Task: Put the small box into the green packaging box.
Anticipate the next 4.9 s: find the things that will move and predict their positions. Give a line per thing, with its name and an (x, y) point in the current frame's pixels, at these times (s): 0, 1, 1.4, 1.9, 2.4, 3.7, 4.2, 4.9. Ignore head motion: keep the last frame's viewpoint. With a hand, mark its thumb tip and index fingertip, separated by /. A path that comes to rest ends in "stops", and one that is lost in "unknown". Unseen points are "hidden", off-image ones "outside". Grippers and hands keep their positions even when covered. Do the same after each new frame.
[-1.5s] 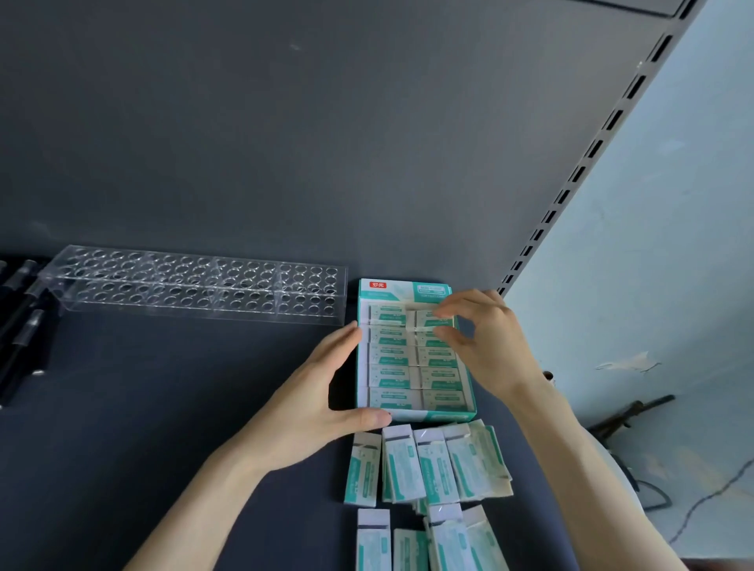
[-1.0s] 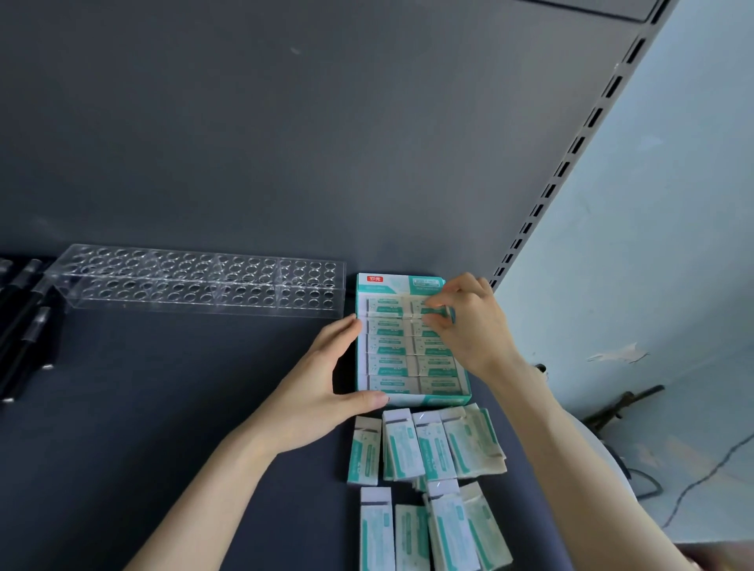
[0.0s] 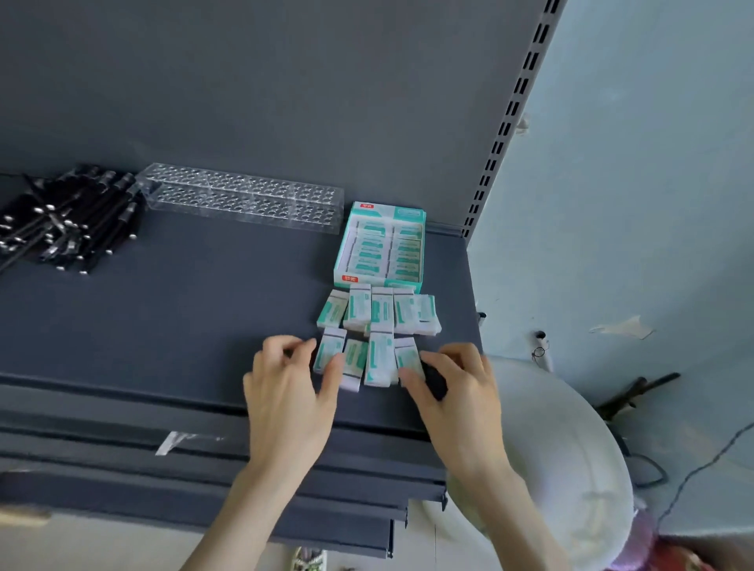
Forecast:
small white and green eraser box: (408, 358) (373, 271) (362, 237) (373, 240) hidden hidden (370, 238) (370, 238)
small white and green eraser box: (329, 351) (327, 266) (323, 226) (322, 235) (343, 230) (371, 241) (405, 245) (405, 242)
left hand: (334, 358)/(314, 345) (352, 258)/(355, 276) (342, 228)/(339, 233) (323, 230)/(332, 224) (332, 228)/(340, 211) (347, 246)/(347, 240) (349, 257)/(348, 228) (353, 261)/(347, 226)
right hand: (407, 366)/(414, 357) (372, 280)/(369, 268) (365, 244)/(364, 229) (379, 239)/(374, 233) (369, 213)/(365, 209) (376, 252)/(376, 235) (419, 244)/(412, 245) (409, 238)/(404, 233)

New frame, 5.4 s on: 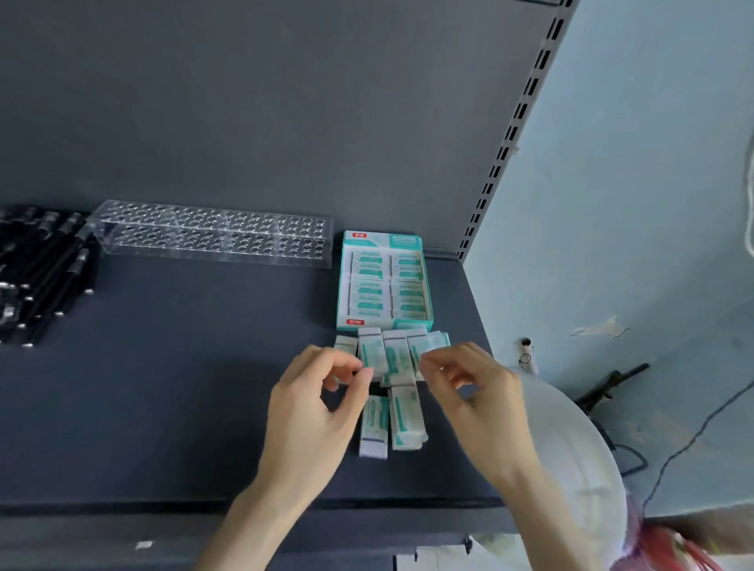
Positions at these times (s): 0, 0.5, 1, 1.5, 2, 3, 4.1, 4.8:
small white and green eraser box: (406, 413) (407, 406) (414, 404) (410, 344) (370, 280) stops
small white and green eraser box: (375, 426) (367, 419) (357, 424) (345, 351) (318, 267) (335, 272) (408, 287) (408, 286)
left hand: (363, 375)/(362, 376) (371, 433)/(358, 415) (360, 436)/(356, 427) (336, 353)/(338, 350) (309, 268)/(315, 261) (317, 273)/(319, 266) (350, 307)/(350, 273) (374, 341)/(365, 332)
right hand: (424, 366)/(418, 371) (418, 418)/(414, 413) (416, 422)/(422, 408) (419, 361)/(420, 350) (371, 278)/(373, 269) (368, 279)/(368, 259) (416, 286)/(409, 282) (427, 330)/(425, 322)

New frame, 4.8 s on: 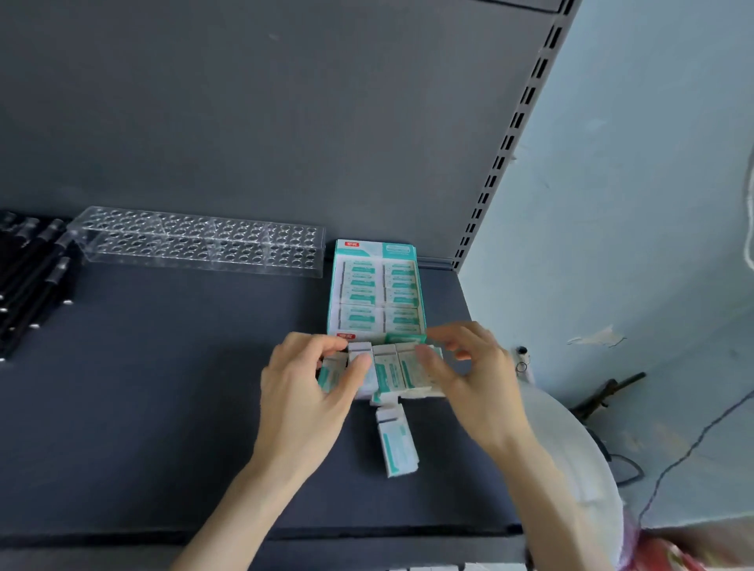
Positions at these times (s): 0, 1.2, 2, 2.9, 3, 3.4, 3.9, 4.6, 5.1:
small white and green eraser box: (413, 366) (406, 362) (377, 311) (358, 308) stops
small white and green eraser box: (363, 367) (358, 360) (322, 305) (311, 300) (314, 301) (321, 293) (372, 295) (401, 311) (402, 314)
left hand: (363, 358)/(355, 348) (367, 366)/(356, 363) (359, 300)/(357, 312) (317, 292)/(331, 307) (313, 289)/(328, 313) (321, 283)/(331, 279) (344, 300)/(336, 282) (343, 320)/(335, 283) (346, 320)/(335, 291)
right hand: (419, 346)/(418, 338) (399, 365)/(410, 355) (372, 321)/(368, 304) (367, 312)/(357, 303) (367, 311)/(357, 303) (354, 293)/(352, 285) (380, 308)/(381, 300) (413, 314)/(399, 309) (410, 308)/(403, 303)

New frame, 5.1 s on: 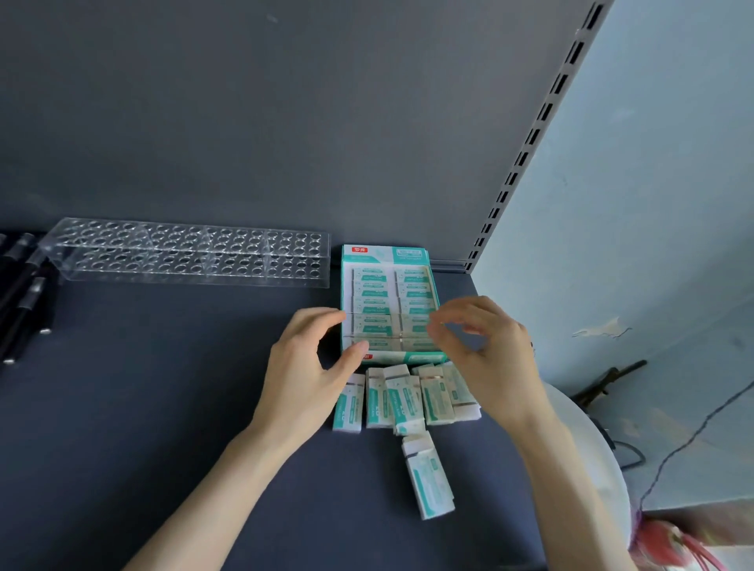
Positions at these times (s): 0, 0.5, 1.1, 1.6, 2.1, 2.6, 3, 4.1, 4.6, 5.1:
small white and green eraser box: (461, 390) (461, 390) (462, 387) (441, 394) (383, 313) (371, 325) (371, 341) stops
small white and green eraser box: (429, 477) (429, 477) (407, 474) (382, 422) (330, 325) (314, 314) (309, 310) (416, 338) (418, 341) (424, 342)
left hand: (362, 340)/(348, 307) (453, 468)/(402, 461) (418, 467)/(402, 487) (401, 423)/(394, 405) (371, 319)/(366, 345) (351, 315)/(340, 333) (316, 297)/(326, 311) (363, 349)/(350, 297) (360, 347)/(339, 296) (360, 344)/(347, 310)
right hand: (431, 325)/(424, 319) (461, 405)/(470, 384) (472, 407)/(472, 388) (468, 397)/(464, 390) (379, 326)/(385, 293) (364, 339)/(363, 311) (375, 344)/(363, 340) (427, 347)/(418, 331) (437, 347)/(418, 341) (444, 347)/(432, 335)

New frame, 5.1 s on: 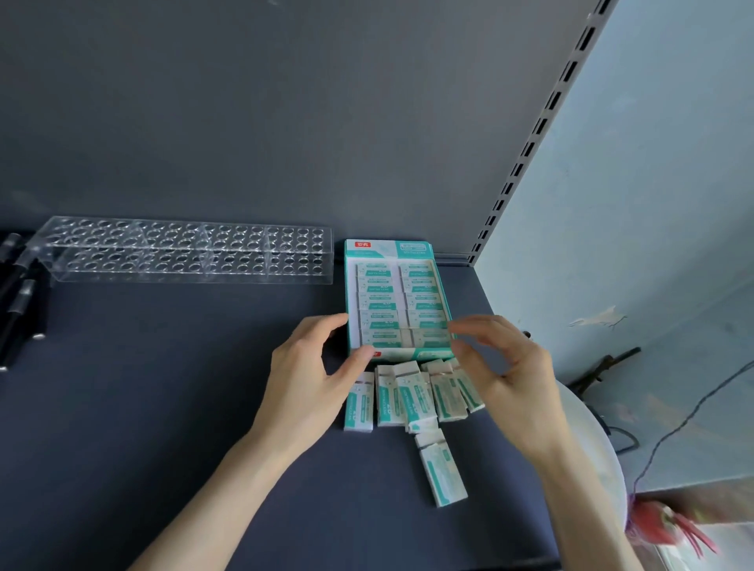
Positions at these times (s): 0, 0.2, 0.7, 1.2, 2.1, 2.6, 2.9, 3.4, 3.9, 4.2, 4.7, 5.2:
small white and green eraser box: (469, 386) (469, 386) (481, 380) (493, 348) (373, 268) stops
small white and green eraser box: (415, 396) (415, 396) (403, 386) (409, 348) (313, 281) (330, 285) (353, 283) (382, 298) (415, 272) (417, 266) stops
left hand: (369, 341)/(354, 307) (400, 377)/(377, 365) (417, 384)/(393, 364) (416, 354)/(412, 346) (323, 274)/(335, 279) (335, 279)/(339, 269) (347, 283)/(344, 277) (364, 293)/(368, 295) (390, 340)/(351, 274) (385, 341)/(350, 277) (389, 338)/(356, 281) (381, 398)/(350, 374)
right hand: (454, 343)/(443, 331) (466, 369)/(470, 359) (479, 388)/(479, 379) (489, 352)/(496, 349) (387, 277)/(380, 267) (383, 267)/(373, 259) (377, 282)/(365, 286) (378, 322)/(378, 288) (426, 281)/(416, 270) (428, 266)/(414, 269) (426, 281)/(420, 264) (435, 384)/(438, 370)

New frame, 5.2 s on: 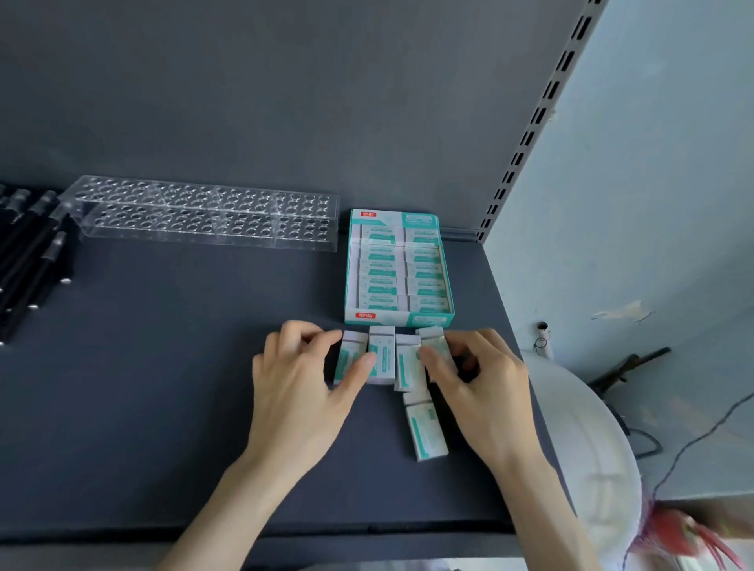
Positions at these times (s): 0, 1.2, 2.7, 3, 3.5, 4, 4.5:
small white and green eraser box: (436, 351) (425, 298) (377, 248) stops
small white and green eraser box: (350, 357) (351, 300) (349, 246) (373, 256) (421, 253) stops
left hand: (371, 356)/(344, 334) (384, 292)/(386, 295) (338, 242)/(336, 236) (358, 253)/(346, 262) (382, 295)/(348, 238) (384, 292)/(353, 238) (389, 345)/(357, 333)
right hand: (426, 347)/(432, 336) (415, 306)/(427, 299) (375, 243)/(365, 250) (372, 282)/(378, 250) (434, 264)/(427, 251) (430, 254)/(419, 249) (427, 343)/(433, 341)

